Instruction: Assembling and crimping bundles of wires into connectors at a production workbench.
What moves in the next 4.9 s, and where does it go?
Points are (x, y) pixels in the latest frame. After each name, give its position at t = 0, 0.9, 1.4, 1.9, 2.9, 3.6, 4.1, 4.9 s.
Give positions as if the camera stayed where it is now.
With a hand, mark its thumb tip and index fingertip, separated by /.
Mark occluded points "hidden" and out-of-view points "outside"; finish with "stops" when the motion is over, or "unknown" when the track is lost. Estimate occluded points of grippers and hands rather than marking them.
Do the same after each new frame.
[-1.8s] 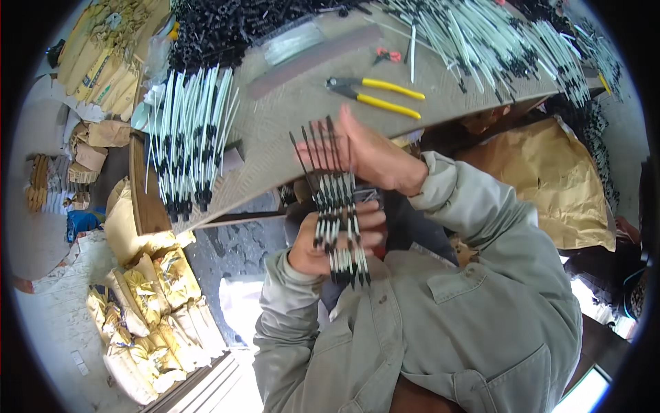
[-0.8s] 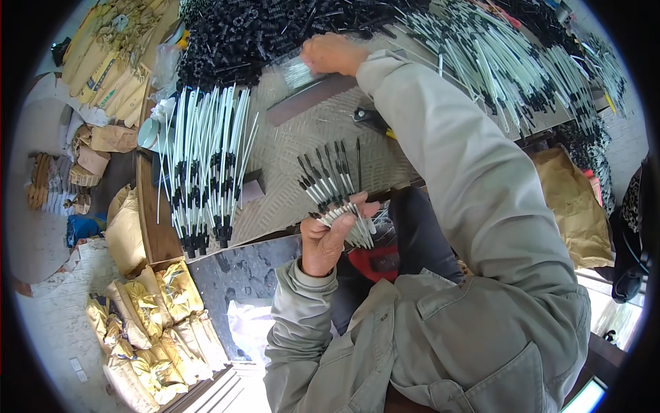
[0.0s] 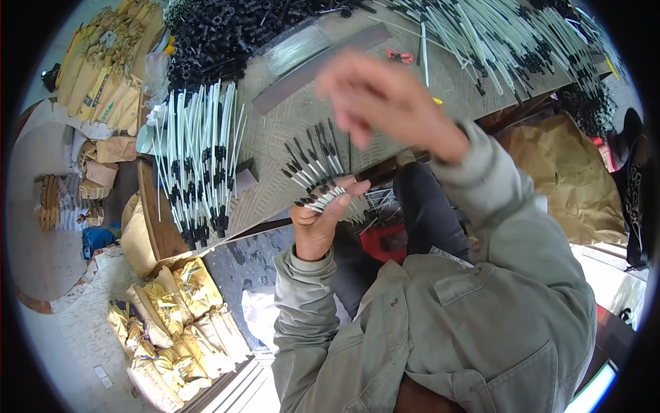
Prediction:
thin metal wire: hidden (351, 183) (332, 185) (328, 194) (321, 194) (321, 198) (334, 205) (324, 190)
left hand: (348, 199)/(348, 179) (341, 200)/(340, 190) (331, 201)/(335, 195) (328, 205)/(331, 190) (317, 207)/(326, 189) (329, 209)/(343, 187) (362, 205)/(365, 187) (352, 197)/(356, 181)
right hand: (331, 94)/(322, 97) (380, 187)/(351, 177) (367, 179)/(346, 172) (365, 188)/(345, 180) (359, 190)/(343, 181) (359, 195)/(339, 182) (328, 162)/(298, 154) (297, 45)/(300, 37)

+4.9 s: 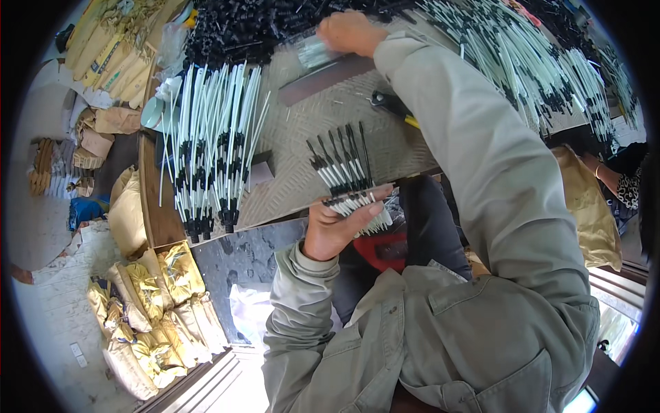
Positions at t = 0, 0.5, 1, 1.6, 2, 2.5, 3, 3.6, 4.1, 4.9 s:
thin metal wire: (349, 197) (331, 187) (338, 183) (337, 188) (336, 186) (340, 189) (339, 187) (337, 191) (332, 202) (340, 206)
thin metal wire: hidden hidden (363, 140) (356, 142) (358, 146) (356, 148) (347, 148) (347, 153) (342, 159) (344, 158)
right hand: (330, 40)/(334, 32) (373, 121)/(366, 111) (396, 145)/(384, 135) (377, 153)/(359, 143) (378, 150)/(356, 145) (376, 155)/(361, 148) (372, 155)/(368, 149) (370, 152)/(369, 147) (369, 158)/(367, 150) (362, 166)/(359, 153)

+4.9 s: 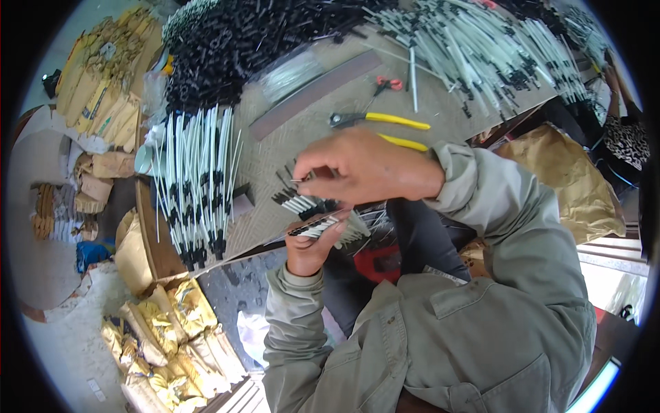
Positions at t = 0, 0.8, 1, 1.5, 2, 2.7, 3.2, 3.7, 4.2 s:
bundle of white ribs with black connectors: (315, 210) (319, 198) (314, 201) (316, 202) (315, 204) (315, 206) (316, 205) (324, 198) (323, 194)
thin metal wire: (311, 224) (317, 214) (310, 212) (302, 210) (299, 214) (297, 216) (301, 213) (320, 210) (336, 206)
left hand: (342, 225)/(343, 210) (345, 222)/(347, 205) (340, 221)/(341, 206) (337, 216)/(330, 195) (337, 220)/(281, 187) (337, 225)/(284, 190) (338, 225)/(287, 187) (348, 222)/(309, 182) (353, 224)/(318, 182)
right hand: (313, 185)/(311, 175) (292, 65)/(294, 61) (363, 77)/(358, 75) (382, 89)/(374, 83) (344, 178)/(336, 171) (345, 177)/(334, 167) (359, 175)/(342, 165) (340, 180)/(333, 177) (355, 182)/(333, 174)

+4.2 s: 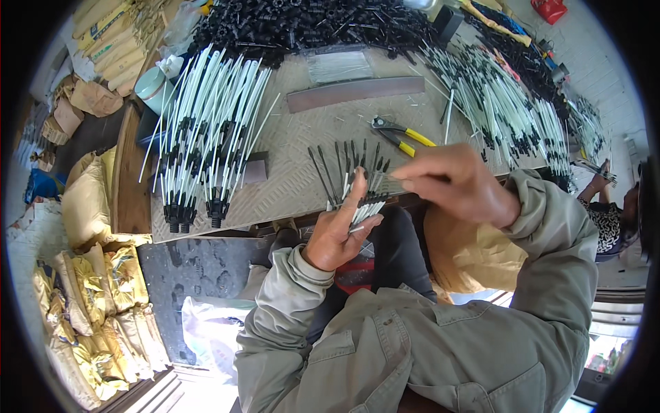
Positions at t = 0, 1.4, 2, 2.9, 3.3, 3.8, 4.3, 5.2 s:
bundle of white ribs with black connectors: (356, 188) (348, 192) (343, 197) (343, 196) (344, 194) (342, 197) (344, 199) (346, 201)
thin metal wire: (366, 203) (347, 225) (332, 201) (338, 207) (340, 208) (329, 210) (332, 214) (335, 217)
thin metal wire: hidden hidden (372, 156) (374, 164) (372, 163) (365, 165) (361, 165) (355, 170)
left hand: (374, 225)/(358, 174) (369, 231)/(376, 218) (359, 217)/(365, 205) (359, 223)/(366, 209) (361, 223)/(370, 208) (360, 225)/(366, 210) (364, 226)/(372, 214) (365, 231)/(372, 217)
right hand: (418, 182)/(398, 168) (345, 58)/(343, 56) (398, 168)/(393, 157) (396, 173)/(398, 167) (391, 170)/(384, 162) (383, 175)/(367, 168) (376, 179)/(368, 166) (372, 181)/(360, 169)

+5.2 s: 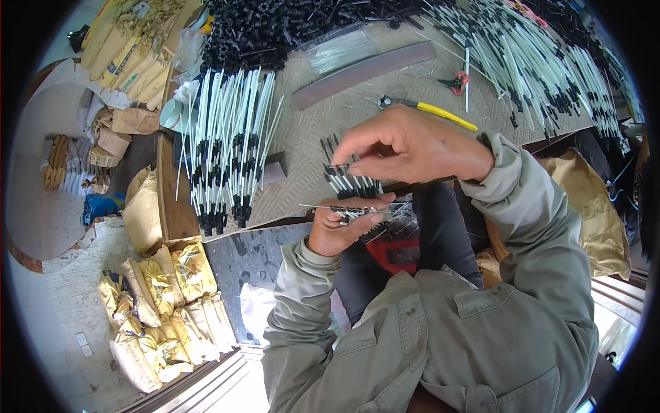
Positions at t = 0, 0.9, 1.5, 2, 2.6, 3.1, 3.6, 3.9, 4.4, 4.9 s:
bundle of white ribs with black connectors: (356, 191) (352, 194) (347, 200) (343, 212) (349, 214) (352, 188) (362, 204) (361, 202) (367, 213) (367, 201)
thin metal wire: (346, 208) (341, 211) (343, 210) (340, 217) (347, 220) (353, 217) (371, 253) (367, 250) (371, 249) (373, 258)
thin metal wire: (340, 166) (335, 167) (327, 173) (320, 181) (333, 180) (341, 179) (364, 215) (370, 215) (376, 215) (377, 229)
left hand: (378, 218)/(384, 204) (375, 219)/(383, 206) (371, 222)/(369, 202) (364, 225)/(357, 210) (373, 232)/(382, 216) (376, 227)/(384, 211) (386, 248)/(393, 224) (372, 258)/(377, 221) (350, 239)/(371, 180) (354, 203)/(377, 174)
right hand: (359, 174)/(347, 164) (354, 169)/(345, 163) (344, 176)/(328, 171) (341, 189)/(338, 177) (325, 185)/(332, 177) (380, 181)/(356, 151) (366, 204)/(340, 180) (357, 188)/(335, 159) (346, 170)/(332, 152) (345, 51)/(346, 47)

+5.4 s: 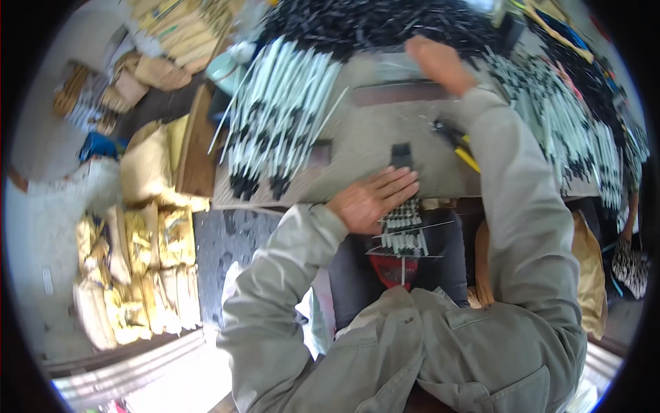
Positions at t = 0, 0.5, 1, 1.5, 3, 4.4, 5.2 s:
bundle of white ribs with black connectors: (402, 206) (397, 212) (395, 211) (397, 212) (402, 216) (404, 199) (458, 257)
thin metal wire: (404, 255) (392, 261) (388, 263) (391, 263) hidden hidden hidden
thin metal wire: (415, 229) (401, 235) (394, 240) (397, 238) (422, 229) (413, 203) hidden
left hand: (383, 218)/(415, 183) (379, 222)/(410, 185) (384, 206)/(411, 186) (384, 206)/(411, 184) (396, 236)/(418, 194) (397, 226)/(406, 188) (454, 273)/(454, 251)
right hand: (413, 51)/(413, 50) (430, 150)/(425, 146) (437, 152)/(432, 149) (437, 151)/(431, 147) (447, 292)/(434, 267) (402, 231)/(421, 165) (459, 256)/(452, 238)

